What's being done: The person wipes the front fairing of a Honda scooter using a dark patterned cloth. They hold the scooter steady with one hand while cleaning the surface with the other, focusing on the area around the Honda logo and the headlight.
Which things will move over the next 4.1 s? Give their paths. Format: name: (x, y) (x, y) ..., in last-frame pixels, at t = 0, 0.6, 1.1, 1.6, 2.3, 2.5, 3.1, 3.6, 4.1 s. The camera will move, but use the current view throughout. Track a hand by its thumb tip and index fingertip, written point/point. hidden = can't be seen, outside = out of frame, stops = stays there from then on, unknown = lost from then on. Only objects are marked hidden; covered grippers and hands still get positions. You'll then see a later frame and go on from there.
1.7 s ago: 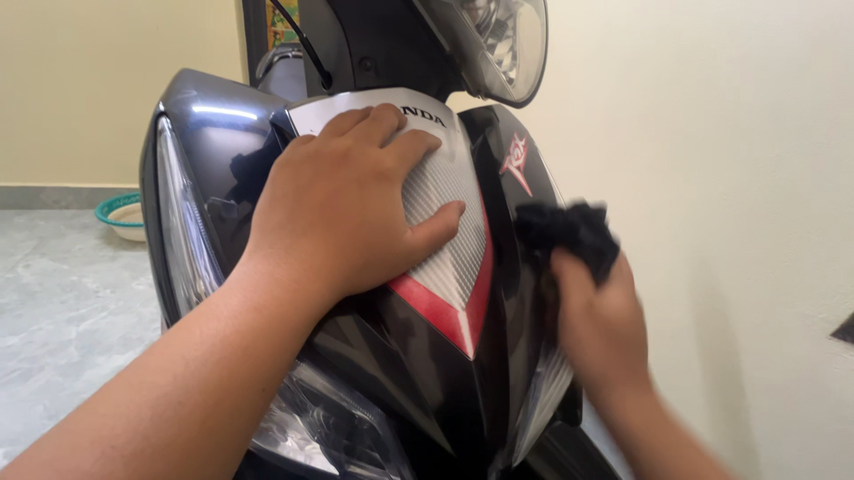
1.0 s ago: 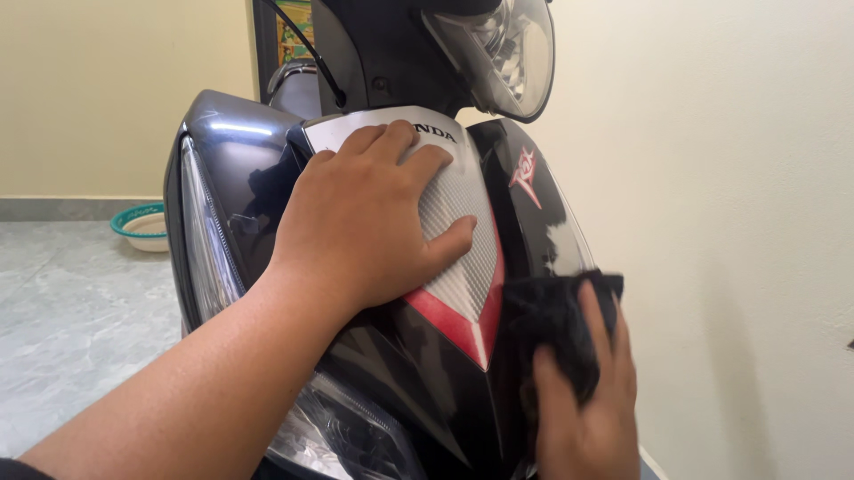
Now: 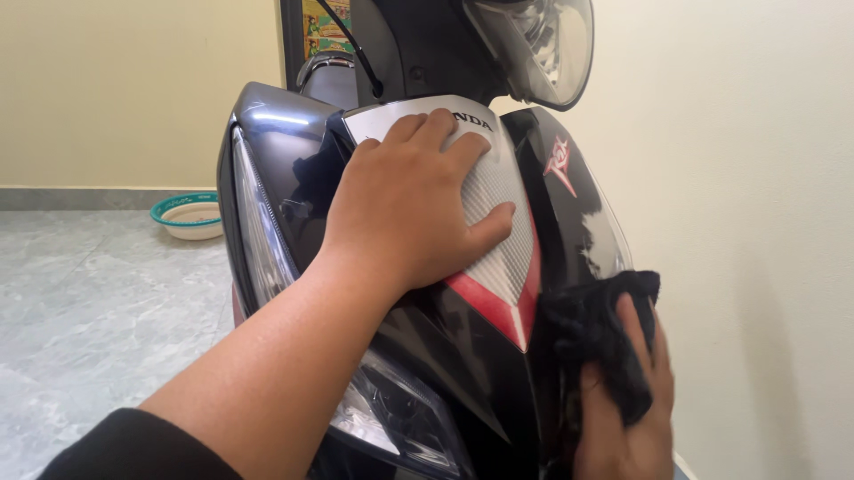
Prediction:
dark patterned cloth: (600, 333) (615, 285) (617, 281) (613, 304) (756, 272) (773, 258) (707, 310) (701, 312) (676, 288)
left hand: (508, 208)/(479, 148) (508, 211)/(478, 151) (512, 210)/(482, 148) (512, 211)/(484, 151) (657, 227)/(609, 140) (747, 169)/(736, 248) (772, 215)/(744, 236) (624, 218)/(642, 233) (539, 269)/(426, 236)
right hand: (593, 364)/(631, 302) (618, 302)/(636, 254) (620, 296)/(643, 248) (617, 322)/(639, 266) (787, 237)/(774, 224) (842, 241)/(758, 205) (717, 190)/(643, 200) (753, 190)/(757, 254) (781, 90)/(664, 156)

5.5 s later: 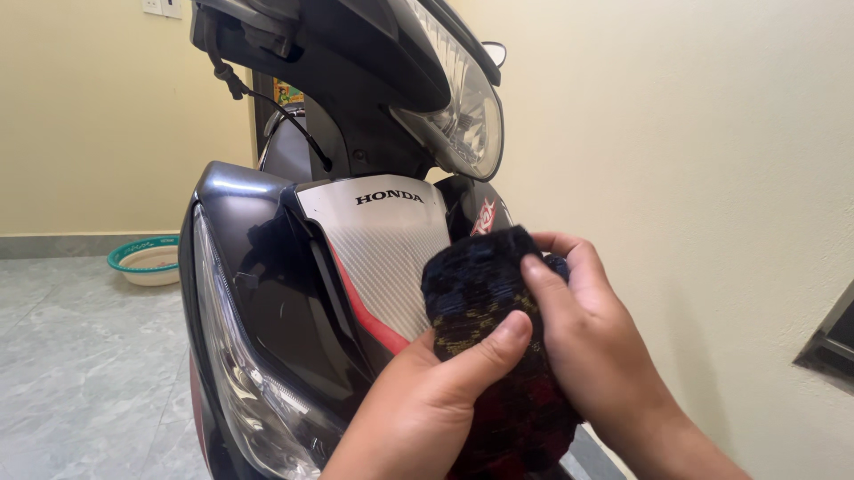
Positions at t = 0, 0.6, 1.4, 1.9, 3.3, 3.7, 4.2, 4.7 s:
dark patterned cloth: (496, 347) (471, 347) (414, 359) (471, 365) (475, 360) (447, 376) (507, 369) (488, 289)
left hand: (518, 319)/(537, 305) (421, 282)/(444, 299) (409, 270)/(465, 278) (412, 308)/(446, 318) (551, 256)/(537, 263) (551, 250)/(522, 258) (459, 324)/(392, 334) (436, 142)/(419, 95)
right hand: (532, 261)/(520, 248) (511, 242)/(490, 288) (451, 217)/(401, 249) (529, 305)/(507, 283) (571, 261)/(516, 282) (546, 274)/(528, 253) (593, 285)/(563, 266) (655, 191)/(625, 191)

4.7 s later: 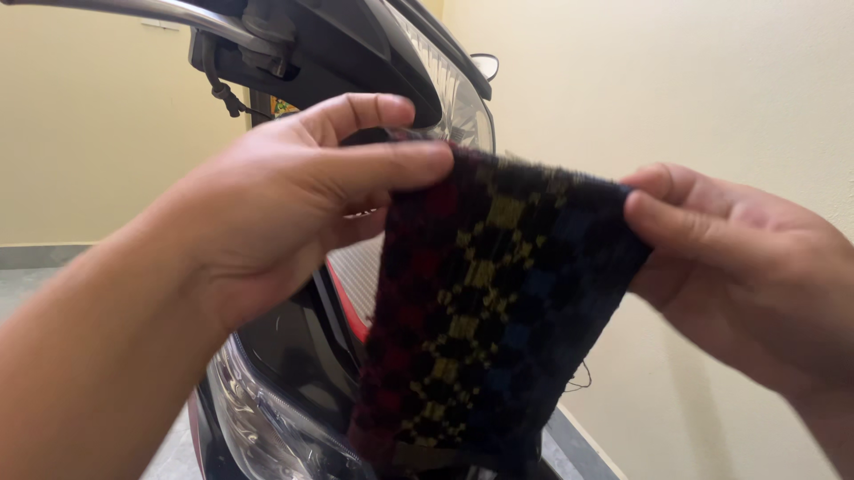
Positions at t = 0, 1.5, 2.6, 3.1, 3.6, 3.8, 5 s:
dark patterned cloth: (487, 300) (502, 356) (482, 383) (456, 348) (265, 376) (242, 359) (223, 311)
left hand: (438, 163)/(420, 116) (468, 261)/(479, 289) (428, 384)/(373, 370) (379, 307)/(378, 267) (196, 351)/(240, 337) (231, 344)/(245, 331) (265, 302)/(207, 253)
right hand: (643, 206)/(615, 206) (581, 275)/(583, 212) (541, 379)/(528, 374) (521, 270)/(483, 278) (293, 445)/(305, 330) (363, 335)/(368, 278) (422, 303)/(432, 284)

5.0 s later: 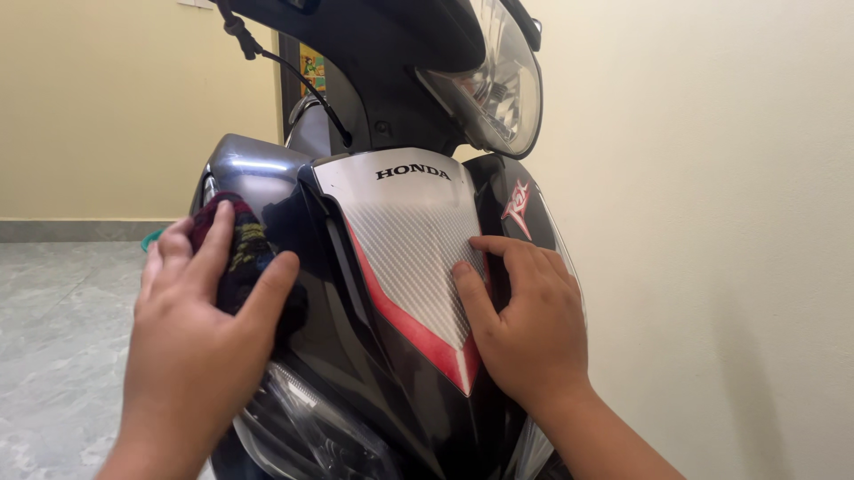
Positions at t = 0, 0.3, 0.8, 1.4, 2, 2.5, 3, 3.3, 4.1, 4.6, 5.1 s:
dark patterned cloth: (240, 267) (279, 365) (290, 381) (294, 369) (282, 397) (287, 355) (274, 258) (300, 329) (248, 264) (265, 268) (271, 276)
left hand: (285, 258)/(225, 203) (385, 399)/(304, 310) (400, 451)/(328, 349) (388, 431)/(327, 338) (380, 444)/(321, 350) (351, 386)/(283, 309) (321, 284)/(263, 212) (354, 351)/(302, 268) (285, 286)/(226, 223) (308, 283)/(248, 217) (316, 306)/(270, 228)
right hand: (464, 269)/(474, 250) (466, 268)/(478, 251) (469, 268)/(478, 250) (415, 332)/(427, 247) (403, 343)/(418, 248) (410, 344)/(424, 252) (409, 348)/(424, 251) (409, 347)/(425, 258) stops

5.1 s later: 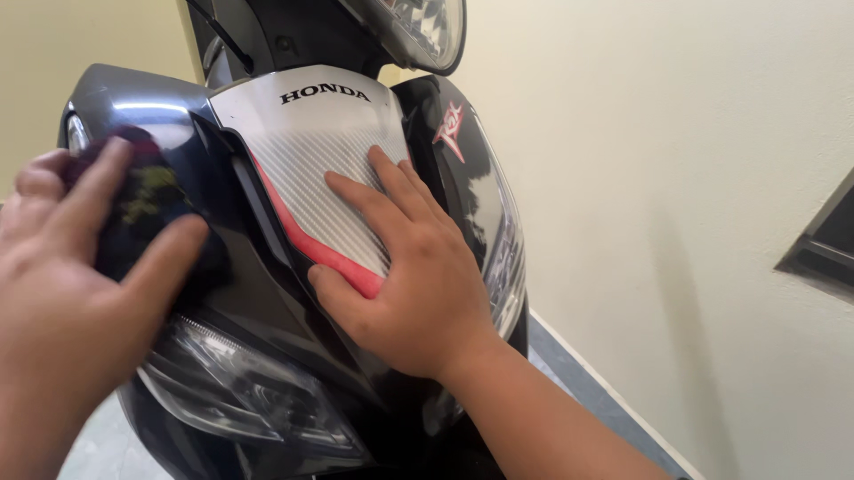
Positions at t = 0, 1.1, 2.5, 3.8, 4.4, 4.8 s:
dark patterned cloth: (144, 213) (140, 200) (209, 340) (135, 189) (156, 187) (140, 224)
left hand: (206, 242)/(135, 158) (205, 213)/(107, 136) (295, 369)/(199, 276) (191, 204)/(104, 132) (226, 200)/(114, 128) (228, 251)/(100, 159)

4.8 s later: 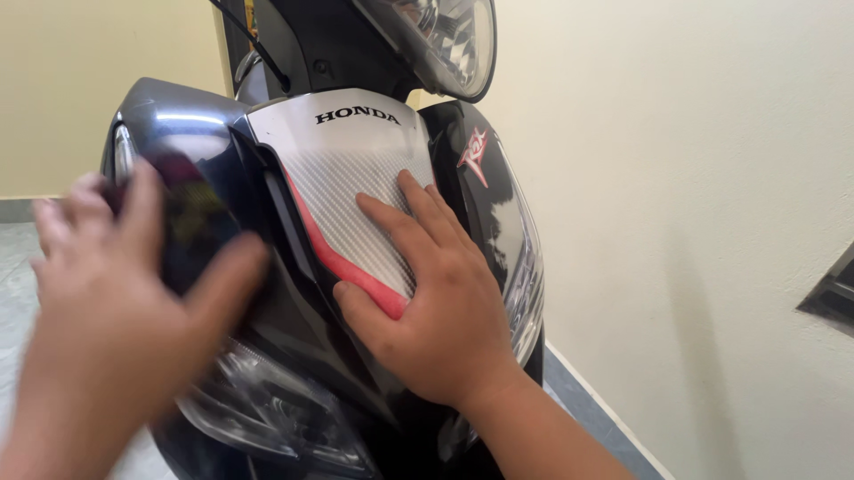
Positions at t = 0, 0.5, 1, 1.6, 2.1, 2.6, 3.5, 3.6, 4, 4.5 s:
dark patterned cloth: (184, 233) (219, 262) (231, 316) (202, 320) (218, 352) (230, 346) (169, 206) (206, 279) (156, 182) (158, 161)
left hand: (264, 263)/(152, 170) (299, 292)/(215, 188) (324, 343)/(220, 236) (299, 342)/(170, 247) (311, 370)/(226, 278) (301, 358)/(225, 275) (214, 218)/(175, 167) (270, 303)/(216, 226) (188, 183)/(164, 147) (196, 167)/(183, 137)

